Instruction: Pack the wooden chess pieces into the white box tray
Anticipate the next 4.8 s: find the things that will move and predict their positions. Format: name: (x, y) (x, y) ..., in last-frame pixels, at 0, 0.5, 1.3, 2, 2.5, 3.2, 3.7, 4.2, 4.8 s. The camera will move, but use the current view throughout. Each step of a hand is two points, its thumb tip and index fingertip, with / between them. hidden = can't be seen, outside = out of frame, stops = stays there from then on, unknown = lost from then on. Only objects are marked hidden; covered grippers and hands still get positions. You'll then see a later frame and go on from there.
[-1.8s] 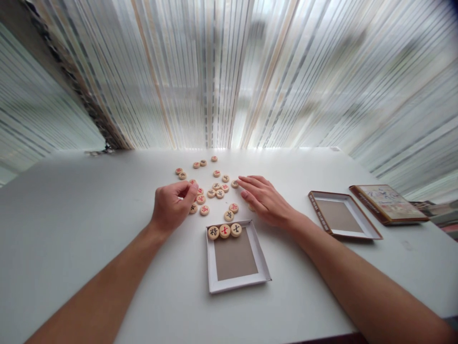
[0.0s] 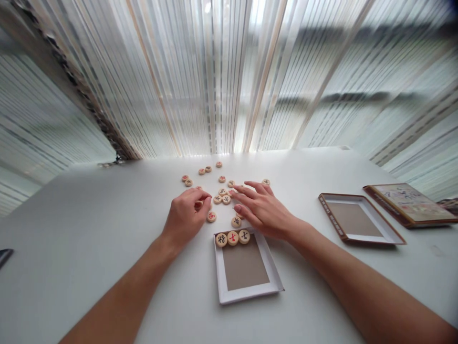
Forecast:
round wooden chess piece with red character: (231, 193) (236, 196) (246, 203) (241, 214) (240, 213) (241, 211) (245, 217) stops
left hand: (209, 198)/(212, 202) (210, 198)/(213, 202) (226, 204)/(229, 205) (242, 216)/(244, 215) (240, 220)/(248, 219) (250, 226)/(246, 201) (243, 224)/(251, 211) (244, 224)/(253, 217) (244, 224)/(253, 213)
right hand: (235, 207)/(228, 195) (237, 203)/(229, 202) (245, 209)/(243, 197) (240, 218)/(240, 211) (236, 223)/(241, 220) (243, 210)/(238, 205) (240, 225)/(239, 220) (242, 223)/(244, 223) (241, 230)/(246, 222)

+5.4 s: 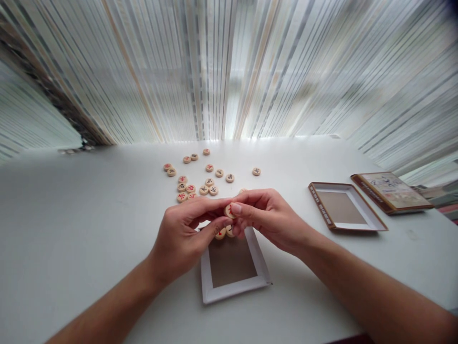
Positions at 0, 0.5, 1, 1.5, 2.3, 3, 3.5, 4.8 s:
left hand: (231, 220)/(237, 201) (231, 223)/(238, 203) (221, 214)/(225, 203) (223, 211)/(225, 202) (227, 208)/(227, 202) (232, 217)/(231, 201) (234, 222)/(238, 211) (234, 224)/(242, 215)
right hand: (229, 213)/(228, 217) (228, 220)/(226, 215) (227, 215)/(223, 200) (229, 208)/(222, 195) (227, 209)/(229, 215) (227, 210)/(230, 220) (225, 226)/(237, 225) (228, 227)/(240, 225)

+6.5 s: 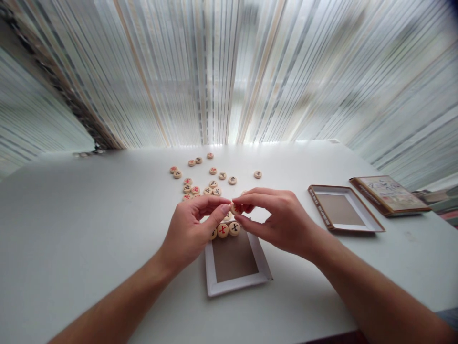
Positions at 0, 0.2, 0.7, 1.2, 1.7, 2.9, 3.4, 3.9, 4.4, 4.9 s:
round wooden chess piece with red character: (235, 208) (245, 216) (246, 228) stops
left hand: (232, 206)/(234, 204) (225, 201)/(228, 204) (225, 205)/(230, 209) (227, 208)/(232, 210) (227, 209)/(232, 211) (188, 176)/(194, 181) (172, 167)/(179, 171) (166, 168)/(172, 171) (183, 184)/(183, 181) (186, 188)/(189, 186)
right hand: (237, 214)/(231, 212) (245, 221)/(243, 222) (250, 230)/(245, 235) (250, 229)/(247, 233) (251, 228)/(247, 233) (264, 171)/(264, 186) (264, 172)/(264, 186) (262, 173)/(263, 189) (259, 175)/(260, 191) (253, 181)/(258, 197)

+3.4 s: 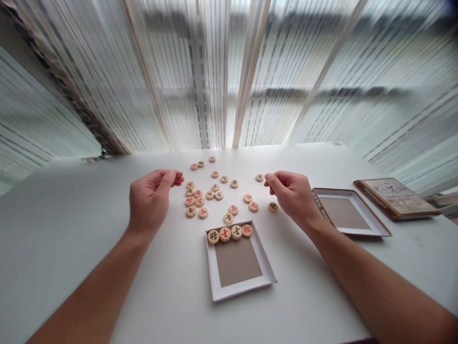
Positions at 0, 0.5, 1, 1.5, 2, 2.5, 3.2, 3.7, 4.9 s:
round wooden chess piece with red character: (176, 174) (176, 174) (176, 174) (176, 174) (176, 174) (176, 174) (174, 178) (208, 193) (232, 210)
left hand: (174, 172)/(182, 175) (169, 172)/(175, 175) (185, 188)/(186, 185) (189, 192)/(192, 190) (184, 188)/(186, 190) (168, 183)/(171, 183) (175, 183)/(176, 179) (211, 196)/(208, 186) (239, 218)/(234, 203)
right hand: (266, 175)/(265, 189) (264, 176)/(265, 192) (260, 179)/(262, 194) (254, 185)/(259, 200) (252, 187)/(261, 203) (249, 183)/(254, 198) (252, 185)/(257, 200) (245, 193)/(250, 207) (230, 222)/(236, 213)

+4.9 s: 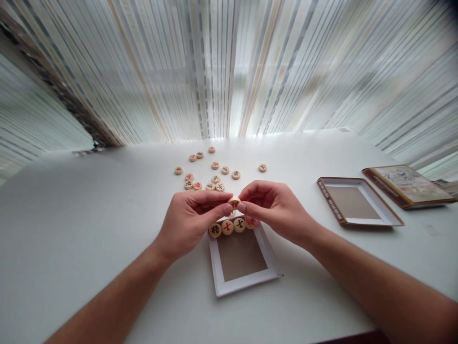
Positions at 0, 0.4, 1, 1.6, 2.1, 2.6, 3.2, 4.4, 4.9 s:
round wooden chess piece with red character: (234, 202) (235, 202) (236, 201) (235, 202) (235, 202) (239, 207) (239, 209) (240, 212) (241, 208)
left hand: (241, 210)/(235, 194) (241, 209)/(238, 193) (242, 214)/(237, 193) (242, 213)/(237, 194) (245, 220)/(237, 194) (241, 217)/(241, 198) (239, 219)/(246, 201) (241, 223)/(248, 207) (241, 217)/(243, 198)
right hand: (232, 214)/(239, 205) (236, 209)/(236, 201) (237, 204)/(236, 199) (242, 198)/(236, 198) (237, 215)/(233, 199) (235, 227)/(237, 207) (235, 215)/(237, 217) (233, 217)/(242, 221) (240, 225)/(238, 213)

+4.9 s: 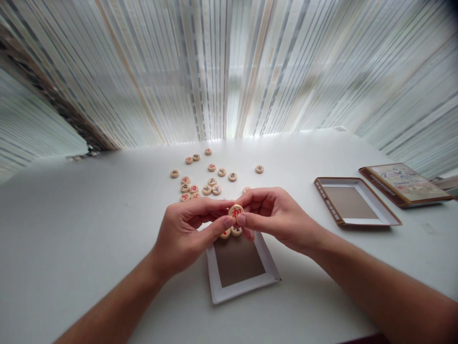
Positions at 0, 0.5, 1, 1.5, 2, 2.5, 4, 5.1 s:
round wooden chess piece with red character: (236, 213) (231, 205) (234, 206) (233, 207) (231, 207) (234, 207) (231, 204) (235, 208)
left hand: (237, 222)/(239, 203) (227, 212)/(231, 201) (232, 216)/(232, 201) (242, 225)/(236, 197) (239, 220)/(228, 201) (239, 221)/(231, 201) (235, 215)/(228, 202) (240, 223)/(233, 202)
right hand: (234, 232)/(233, 218) (233, 219)/(228, 206) (233, 213)/(227, 196) (232, 208)/(224, 200) (234, 212)/(222, 197) (231, 222)/(224, 197) (232, 218)/(228, 205) (229, 224)/(231, 202)

